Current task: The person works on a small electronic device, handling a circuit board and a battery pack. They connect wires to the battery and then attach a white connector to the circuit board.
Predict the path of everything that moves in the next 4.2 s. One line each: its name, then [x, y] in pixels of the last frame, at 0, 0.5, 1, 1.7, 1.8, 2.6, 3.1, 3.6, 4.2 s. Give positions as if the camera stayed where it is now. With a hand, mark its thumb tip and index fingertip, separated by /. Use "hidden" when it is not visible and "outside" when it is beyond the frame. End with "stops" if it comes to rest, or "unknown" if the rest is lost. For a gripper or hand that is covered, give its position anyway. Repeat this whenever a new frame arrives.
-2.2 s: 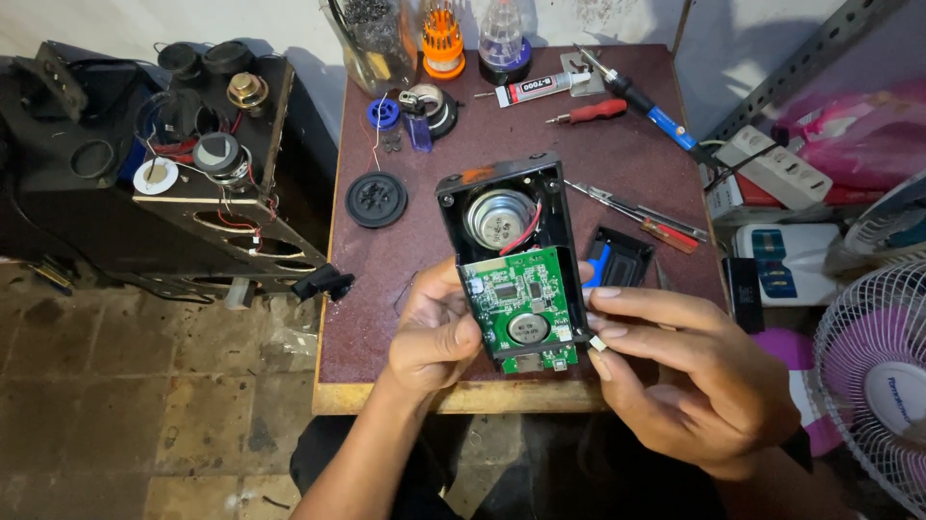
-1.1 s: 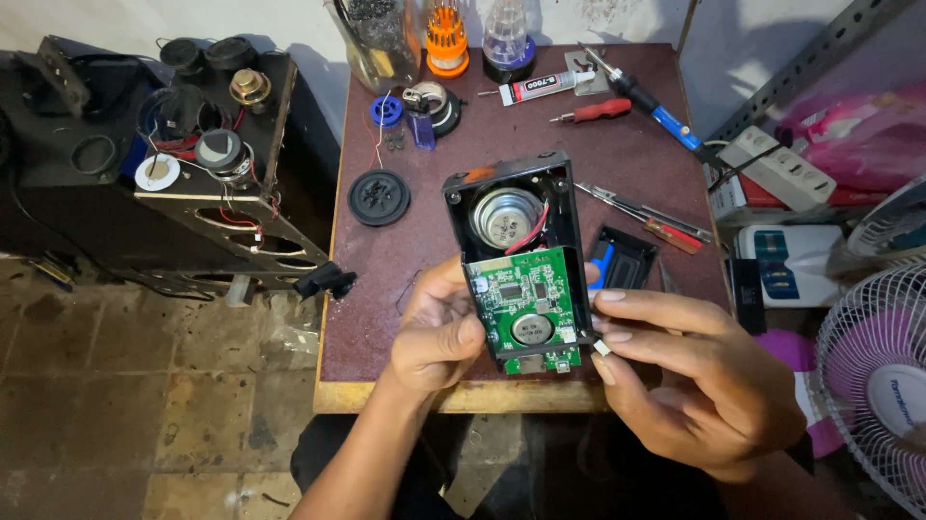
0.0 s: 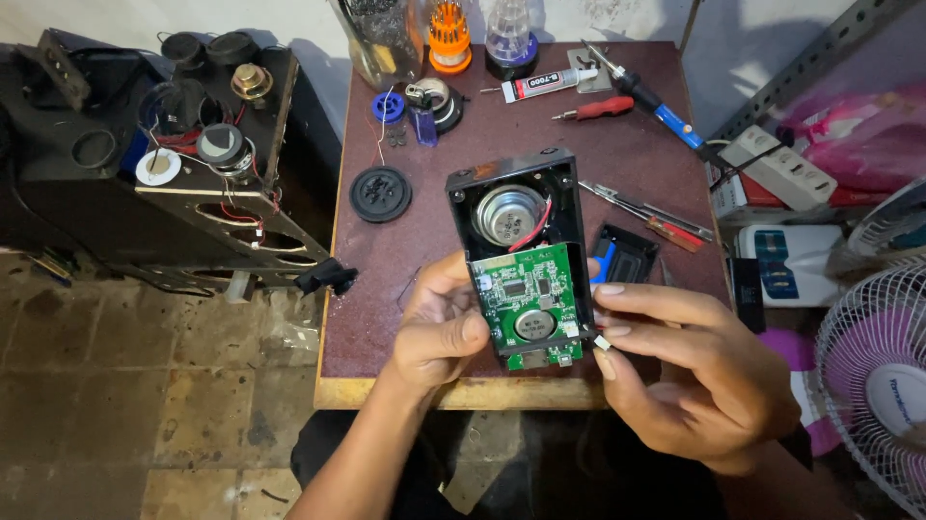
small white connector: [602, 342] [599, 337] [602, 345] [602, 352] [602, 352] [575, 352] [561, 360] [545, 352] [544, 343]
left hand: [481, 327]/[530, 250] [483, 325]/[520, 256] [477, 314]/[517, 247] [476, 291]/[518, 230] [481, 306]/[526, 236] [465, 308]/[498, 210] [463, 294]/[527, 209] [477, 288]/[527, 209] [481, 284]/[527, 205]
right hand: [601, 347]/[617, 331] [595, 340]/[614, 325] [601, 350]/[616, 330] [604, 365]/[618, 336] [605, 364]/[617, 337] [575, 362]/[586, 344] [559, 363]/[570, 354] [541, 350]/[549, 346] [540, 342]/[550, 337]

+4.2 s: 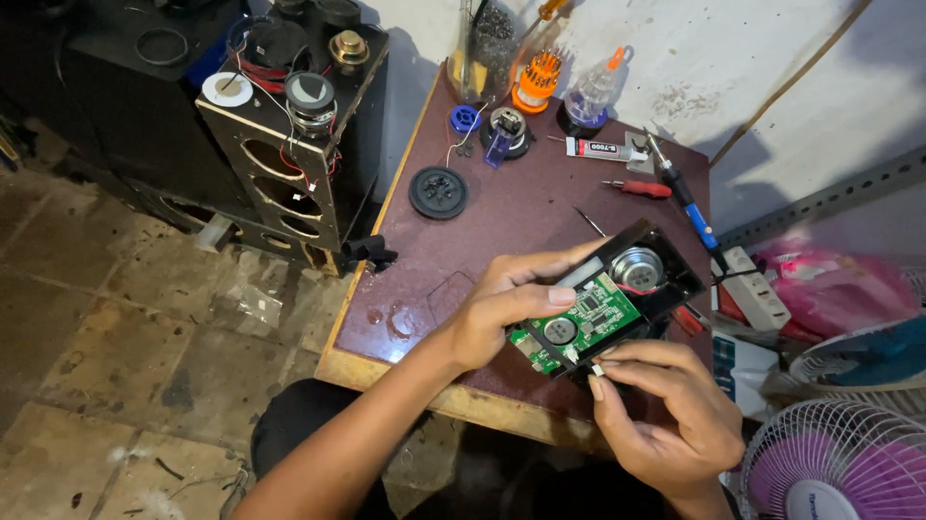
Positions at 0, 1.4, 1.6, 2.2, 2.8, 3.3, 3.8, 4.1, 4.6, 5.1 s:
black speaker casing with green circuit board: [603, 300] [597, 304] [597, 305] [599, 288] [604, 261] [601, 265] [576, 279] [575, 280] [559, 283] [560, 284]
small white connector: [598, 370] [588, 375] [589, 376] [606, 360] [674, 311] [638, 323] [649, 321] stops
left hand: [569, 299]/[616, 244] [564, 294]/[616, 259] [565, 294]/[617, 260] [564, 290]/[604, 234] [582, 285]/[591, 222] [602, 290]/[595, 221] [584, 281]/[568, 243] [586, 284]/[561, 245] [551, 286]/[528, 257] [549, 289]/[531, 272]
right hand: [593, 368]/[606, 366] [587, 372]/[600, 371] [586, 372]/[599, 371] [603, 360]/[616, 358] [675, 315]/[677, 315] [646, 329]/[643, 320] [648, 323]/[655, 314] stops

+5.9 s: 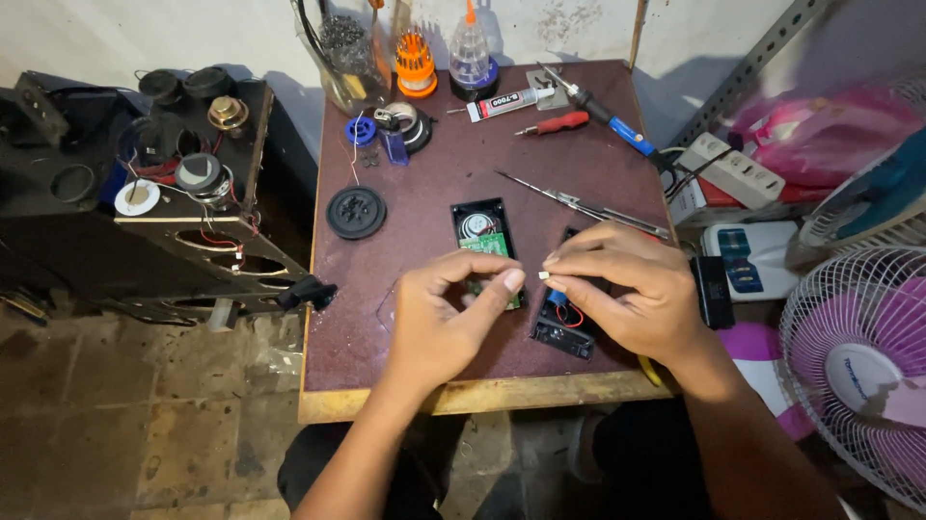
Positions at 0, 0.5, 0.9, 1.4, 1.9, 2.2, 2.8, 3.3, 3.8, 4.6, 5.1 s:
small white connector: [544, 274] [533, 282] [511, 278] [525, 297] [538, 316] [539, 316] [543, 317] stops
left hand: [515, 279]/[519, 271] [527, 284]/[531, 279] [504, 277]/[509, 272] [518, 299]/[525, 294] [529, 318]/[541, 318] [528, 316]/[540, 318] [532, 318]/[544, 319] [536, 322]/[544, 321] [532, 322]/[544, 322] [526, 322]/[544, 318] [539, 318]/[551, 310]
right hand: [549, 273]/[548, 271] [539, 279]/[535, 279] [562, 310]/[563, 266] [568, 319]/[562, 308] [560, 318]/[555, 309] [555, 324]/[553, 314] [555, 321]/[555, 316] [552, 319]/[556, 318] [556, 319]/[553, 315] [561, 320]/[551, 316] [564, 326]/[551, 314]

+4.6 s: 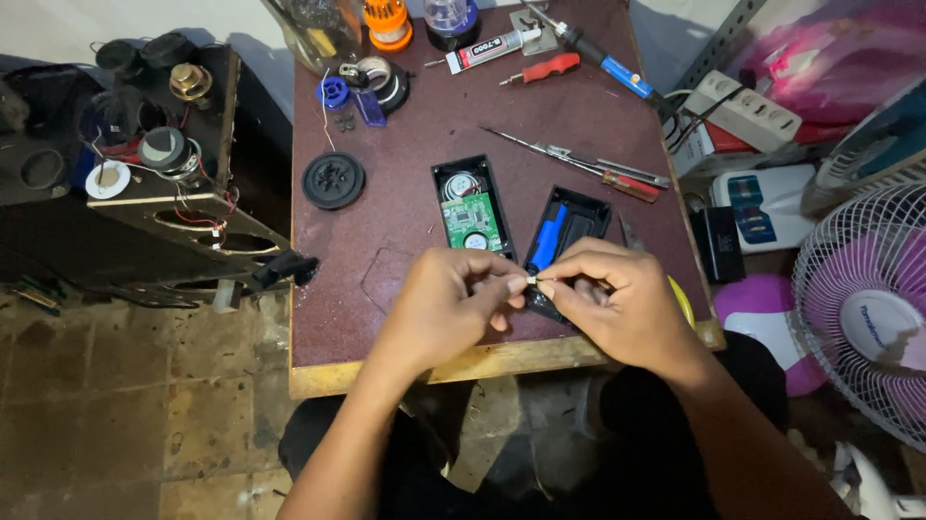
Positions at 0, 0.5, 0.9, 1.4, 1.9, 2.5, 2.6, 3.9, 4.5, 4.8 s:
left hand: [512, 285]/[531, 280] [525, 280]/[537, 271] [528, 287]/[537, 266] [539, 290]/[541, 280] [533, 294]/[536, 285] [526, 279]/[532, 262] stops
right hand: [549, 281]/[539, 277] [553, 287]/[539, 275] [563, 286]/[549, 274] [557, 294]/[549, 279] [550, 287]/[542, 288] [558, 278]/[555, 273] [556, 282]/[553, 277] [555, 291]/[555, 290] stops

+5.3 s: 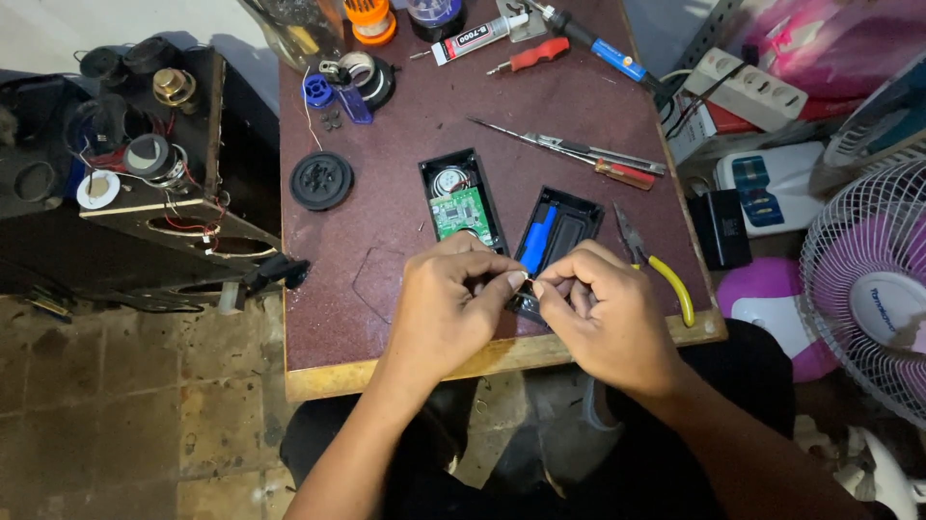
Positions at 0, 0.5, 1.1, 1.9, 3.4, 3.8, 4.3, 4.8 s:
left hand: [515, 277]/[524, 271] [522, 277]/[531, 270] [519, 272]/[525, 265] [489, 267]/[504, 247] [504, 274]/[507, 235] [504, 273]/[500, 234] [504, 272]/[500, 229] [506, 277]/[502, 226]

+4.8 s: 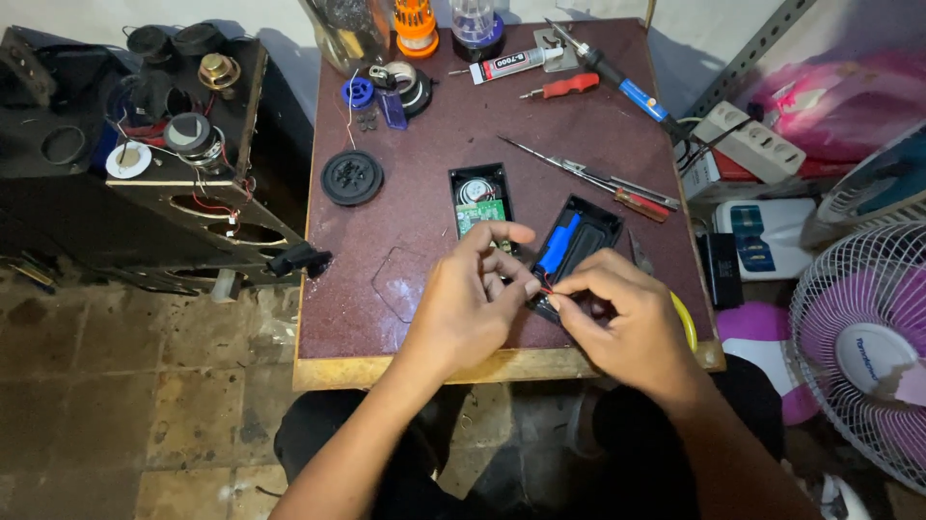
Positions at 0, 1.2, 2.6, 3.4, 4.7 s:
left hand: [527, 287]/[527, 239] [530, 295]/[538, 243] [519, 299]/[526, 246] [525, 296]/[536, 286] [528, 289]/[541, 281]

